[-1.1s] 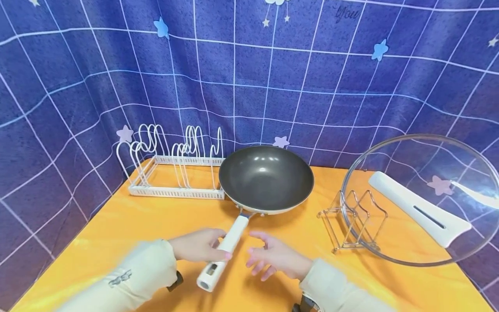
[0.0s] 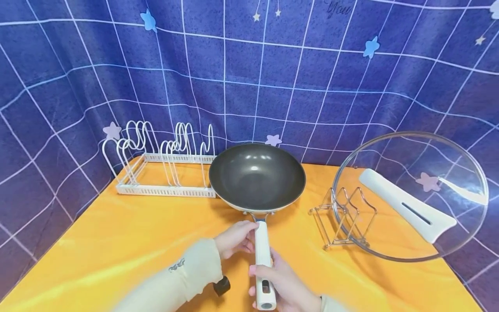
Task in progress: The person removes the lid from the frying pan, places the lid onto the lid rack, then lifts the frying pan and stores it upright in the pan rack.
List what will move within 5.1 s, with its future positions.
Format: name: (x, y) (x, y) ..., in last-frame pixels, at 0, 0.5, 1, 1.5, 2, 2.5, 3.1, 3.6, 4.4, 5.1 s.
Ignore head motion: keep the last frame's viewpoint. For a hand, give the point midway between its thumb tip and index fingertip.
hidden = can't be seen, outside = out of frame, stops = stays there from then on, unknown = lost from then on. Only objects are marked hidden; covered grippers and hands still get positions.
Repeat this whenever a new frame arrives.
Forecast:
white frying pan with dark interior: (257, 180) (257, 181) (256, 181) (256, 181) (257, 180) (259, 178) (260, 167) (256, 148) (245, 154) (245, 138)
left hand: (255, 230) (264, 230) (266, 228) (267, 228) (268, 234) unknown
right hand: (249, 257) (246, 256) (241, 264) (240, 264) (246, 273) (254, 274) (269, 276) (266, 277) (263, 270) (260, 279)

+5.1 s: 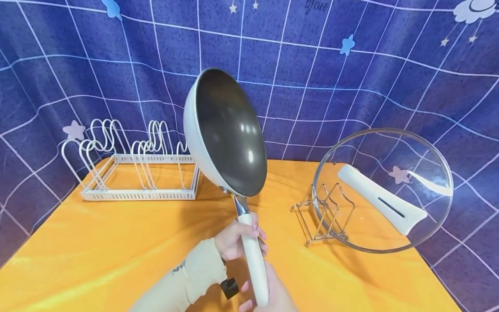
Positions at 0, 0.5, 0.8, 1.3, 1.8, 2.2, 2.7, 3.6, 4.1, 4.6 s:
white frying pan with dark interior: (225, 137) (230, 130) (229, 128) (212, 110) (211, 106) (205, 103) (209, 103) (205, 86) (187, 79) (180, 82)
left hand: (251, 233) (253, 230) (250, 222) (241, 207) (235, 199) (230, 197) (223, 198) (215, 198) (206, 197) (192, 198)
right hand: (245, 284) (236, 285) (232, 277) (227, 262) (221, 252) (217, 250) (206, 251) (199, 251) (193, 253) (178, 258)

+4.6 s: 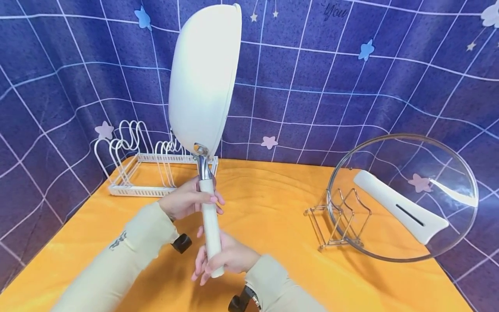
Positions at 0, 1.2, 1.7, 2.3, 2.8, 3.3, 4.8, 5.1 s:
white frying pan with dark interior: (203, 87) (191, 88) (194, 91) (195, 91) (192, 95) (195, 99) (199, 108) (200, 112)
left hand: (211, 196) (197, 189) (200, 184) (200, 183) (198, 188) (201, 188) (201, 193) (201, 196)
right hand: (197, 252) (183, 245) (185, 238) (184, 237) (185, 240) (187, 242) (186, 249) (184, 249)

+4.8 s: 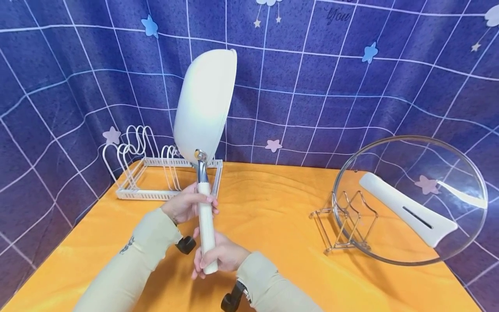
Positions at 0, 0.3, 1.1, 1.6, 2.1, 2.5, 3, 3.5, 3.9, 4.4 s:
white frying pan with dark interior: (204, 112) (205, 116) (211, 123) (208, 127) (204, 131) (206, 137) (205, 144) (205, 147) (203, 147) (198, 146)
left hand: (206, 196) (206, 199) (208, 205) (207, 208) (207, 211) (209, 212) (208, 217) (208, 218) (209, 219) (204, 215)
right hand: (192, 251) (190, 251) (194, 259) (195, 262) (197, 265) (199, 265) (197, 270) (196, 271) (193, 270) (183, 268)

